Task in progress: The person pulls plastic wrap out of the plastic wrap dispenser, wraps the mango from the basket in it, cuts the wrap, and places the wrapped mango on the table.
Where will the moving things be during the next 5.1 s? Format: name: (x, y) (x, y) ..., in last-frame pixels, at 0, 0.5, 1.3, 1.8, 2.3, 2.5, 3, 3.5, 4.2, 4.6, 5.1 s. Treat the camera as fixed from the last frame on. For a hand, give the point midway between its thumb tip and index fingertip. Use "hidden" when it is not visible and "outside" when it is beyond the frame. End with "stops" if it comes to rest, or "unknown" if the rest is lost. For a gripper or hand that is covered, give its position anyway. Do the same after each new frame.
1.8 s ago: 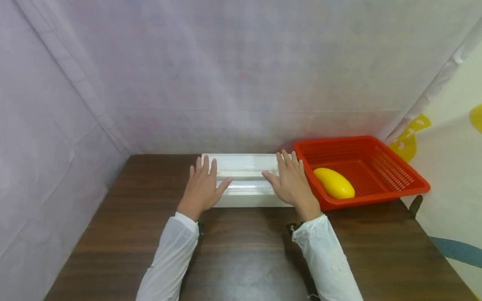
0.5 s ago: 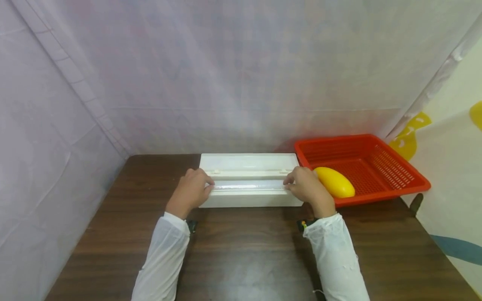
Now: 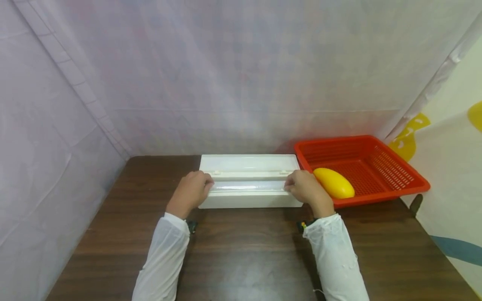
clear plastic wrap sheet: (249, 186) (249, 184) (249, 181) (248, 180) (248, 179) (248, 178) (249, 175) (248, 174) (248, 171) stops
left hand: (212, 184) (211, 180) (209, 174) (208, 171) (206, 170) (206, 170) (204, 166) (202, 163) (200, 160) (198, 158) (195, 158)
right hand: (282, 188) (284, 181) (284, 173) (284, 172) (285, 169) (286, 167) (288, 162) (290, 157) (294, 152) (296, 150) (299, 148)

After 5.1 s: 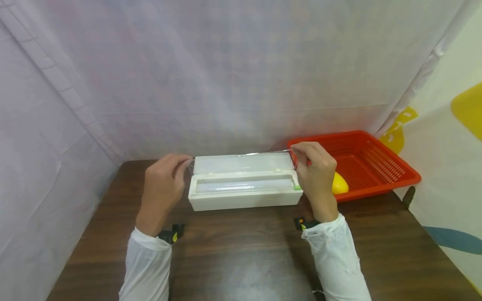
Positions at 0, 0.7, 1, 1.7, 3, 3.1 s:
left hand: (188, 159) (184, 158) (183, 158) (178, 157) (166, 162) (165, 162)
right hand: (292, 146) (295, 144) (297, 144) (305, 143) (324, 146) (325, 146)

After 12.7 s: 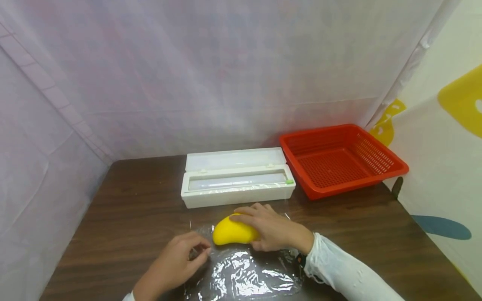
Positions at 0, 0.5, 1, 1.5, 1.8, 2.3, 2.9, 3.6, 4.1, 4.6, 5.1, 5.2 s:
clear plastic wrap sheet: (242, 258) (243, 258) (243, 258) (243, 258) (243, 258) (246, 258) (244, 257) (232, 252) stops
left hand: (208, 250) (224, 234) (238, 229) stops
right hand: (238, 231) (241, 227) (241, 223) (253, 222) (285, 249) (293, 271) (289, 258) (250, 210) (241, 212) (241, 211) (243, 217) (243, 218)

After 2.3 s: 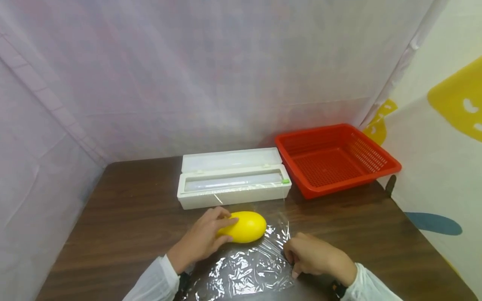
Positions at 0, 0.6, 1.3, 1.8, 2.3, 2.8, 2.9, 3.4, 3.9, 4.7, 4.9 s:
clear plastic wrap sheet: (243, 258) (242, 257) (230, 252) (229, 252) (230, 252) (229, 251) (229, 251) (221, 252) (220, 252) (221, 251) (223, 249)
left hand: (234, 229) (234, 228) (234, 229) (235, 228) (235, 229) (234, 228) (232, 227) (193, 255) (190, 288) (195, 293) (202, 282)
right hand: (290, 270) (286, 257) (247, 210) (238, 212) (238, 211) (240, 217) stops

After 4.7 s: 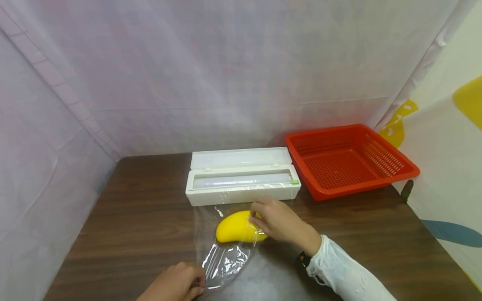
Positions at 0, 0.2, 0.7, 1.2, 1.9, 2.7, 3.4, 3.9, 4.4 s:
clear plastic wrap sheet: (227, 250) (229, 249) (242, 243) (244, 239) (244, 238) (247, 234) (244, 229) (245, 228) (248, 224)
left hand: (201, 290) (207, 280) (228, 235) (239, 217) (238, 214) (242, 233) (240, 218) (241, 216) (244, 221)

